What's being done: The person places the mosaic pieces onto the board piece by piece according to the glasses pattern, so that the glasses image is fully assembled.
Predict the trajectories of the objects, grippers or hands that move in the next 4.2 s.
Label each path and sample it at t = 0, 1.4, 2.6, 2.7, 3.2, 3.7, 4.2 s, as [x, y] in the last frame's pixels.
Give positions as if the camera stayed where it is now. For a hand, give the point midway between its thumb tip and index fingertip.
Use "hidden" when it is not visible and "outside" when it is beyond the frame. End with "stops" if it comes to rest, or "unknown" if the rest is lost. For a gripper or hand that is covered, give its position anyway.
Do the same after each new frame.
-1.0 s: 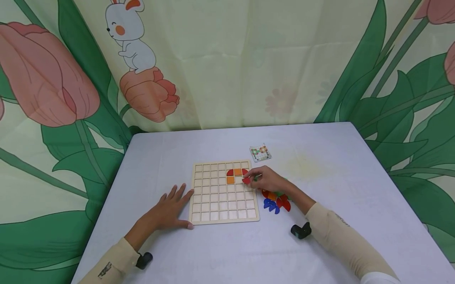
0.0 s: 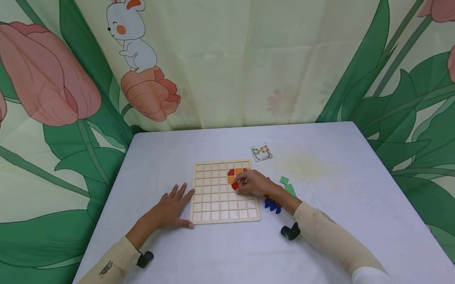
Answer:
right hand: [236, 189] [236, 189] [266, 181] [268, 183] [269, 187] [269, 189] [270, 191]

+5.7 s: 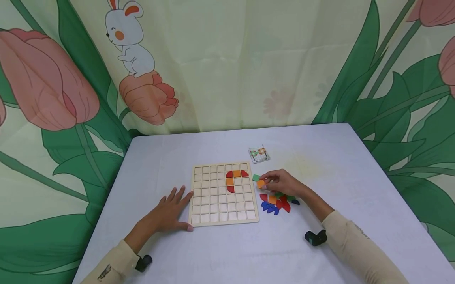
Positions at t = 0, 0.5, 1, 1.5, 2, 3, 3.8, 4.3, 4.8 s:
orange square tile: [261, 184] [254, 184] [246, 185] [238, 189] stops
right hand: [263, 185] [257, 185] [248, 187] [241, 190] [240, 190] [254, 174] [267, 180] [263, 184] [262, 185]

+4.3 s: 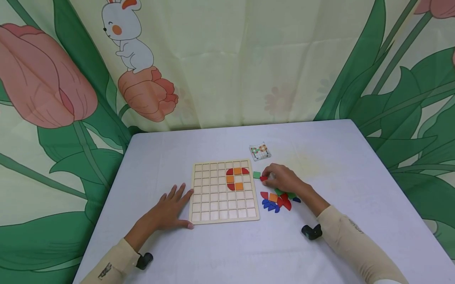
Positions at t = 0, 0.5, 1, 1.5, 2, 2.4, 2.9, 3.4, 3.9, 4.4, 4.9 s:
red quarter-circle tile: [263, 178] [262, 179] [259, 179] [253, 184] [249, 185] stops
right hand: [265, 182] [263, 183] [258, 182] [253, 185] [248, 185] [248, 187] [248, 186] [248, 187] [250, 186] [268, 193] [273, 200]

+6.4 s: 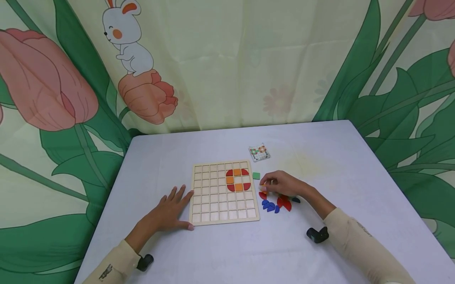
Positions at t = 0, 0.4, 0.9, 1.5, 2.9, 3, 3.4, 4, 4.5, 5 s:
orange square tile: [263, 188] [259, 185] [253, 183] [248, 179] stops
right hand: [263, 189] [259, 186] [255, 184] [250, 180] [249, 179] [249, 179] [252, 178] [287, 189] [299, 196] [298, 200]

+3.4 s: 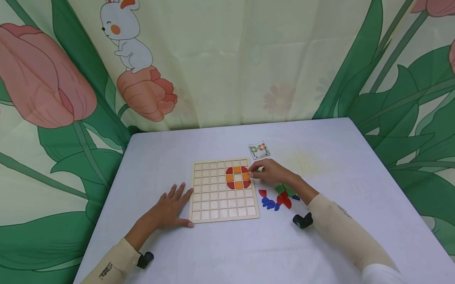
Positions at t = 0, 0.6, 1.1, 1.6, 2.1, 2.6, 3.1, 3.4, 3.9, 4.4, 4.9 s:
blue semicircle tile: [296, 198] [296, 198] [295, 197] [295, 197] [291, 192] [275, 190] [261, 190] [253, 190] [250, 191] [248, 192] [246, 192]
right hand: [252, 176] [287, 187] [299, 194] [297, 198] [291, 196] [275, 194] [260, 194] [251, 194] stops

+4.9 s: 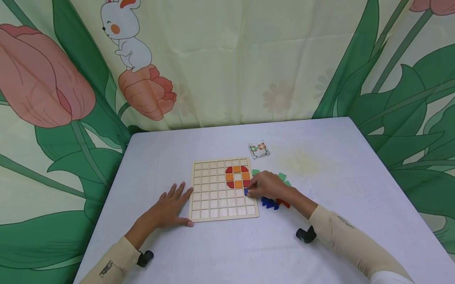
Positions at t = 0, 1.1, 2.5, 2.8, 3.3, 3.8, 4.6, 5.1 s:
blue semicircle tile: [277, 207] [276, 205] [276, 202] [275, 202] [270, 203] [260, 196] [249, 197] [249, 199]
right hand: [249, 193] [278, 209] [278, 206] [276, 207] [272, 207] [261, 200] [249, 202] [249, 204]

